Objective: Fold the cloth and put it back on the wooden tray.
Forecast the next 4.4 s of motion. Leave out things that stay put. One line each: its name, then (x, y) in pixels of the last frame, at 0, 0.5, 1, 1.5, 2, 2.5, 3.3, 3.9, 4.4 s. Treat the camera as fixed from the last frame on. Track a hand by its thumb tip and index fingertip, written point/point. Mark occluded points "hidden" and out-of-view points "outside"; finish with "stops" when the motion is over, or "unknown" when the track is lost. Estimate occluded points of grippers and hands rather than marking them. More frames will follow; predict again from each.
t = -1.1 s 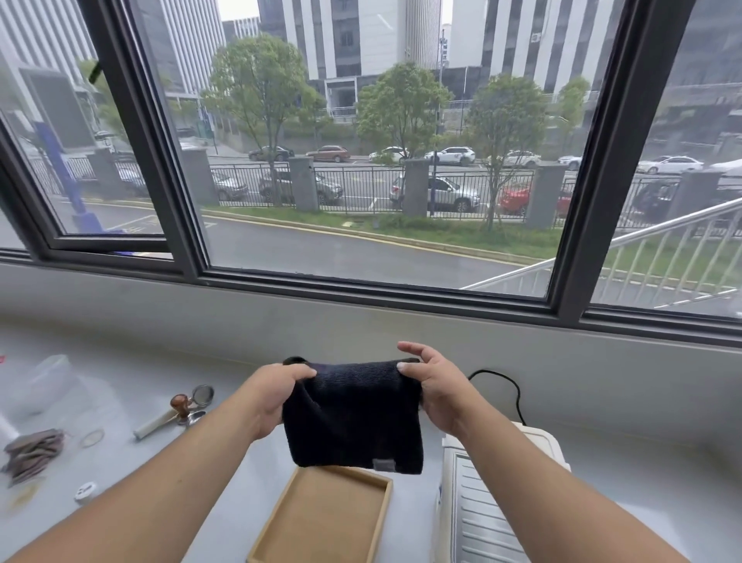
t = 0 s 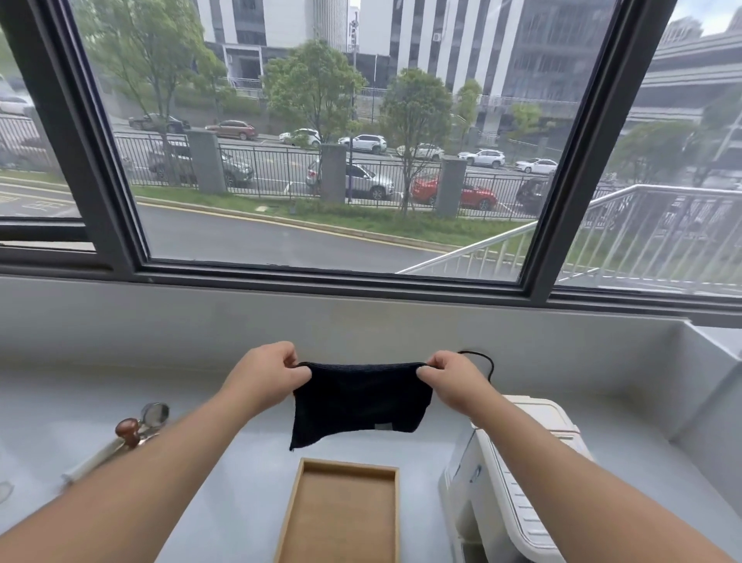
dark navy cloth: (359, 399) (354, 425) (361, 428) (366, 432) (366, 411) (367, 409) (348, 483) (345, 515) (340, 524)
left hand: (300, 371)/(285, 376) (309, 385)/(299, 392) (355, 378)/(348, 392) (365, 396)/(340, 364) (355, 388)/(358, 384) (356, 402)/(352, 380) (331, 475)/(330, 454) (327, 510)/(327, 487) (322, 507)/(312, 487)
right hand: (423, 371)/(427, 380) (404, 379)/(403, 387) (355, 400)/(358, 387) (377, 402)/(366, 386) (389, 372)/(376, 366) (379, 405)/(379, 380) (371, 478)/(366, 458) (370, 508)/(364, 486) (375, 513)/(368, 492)

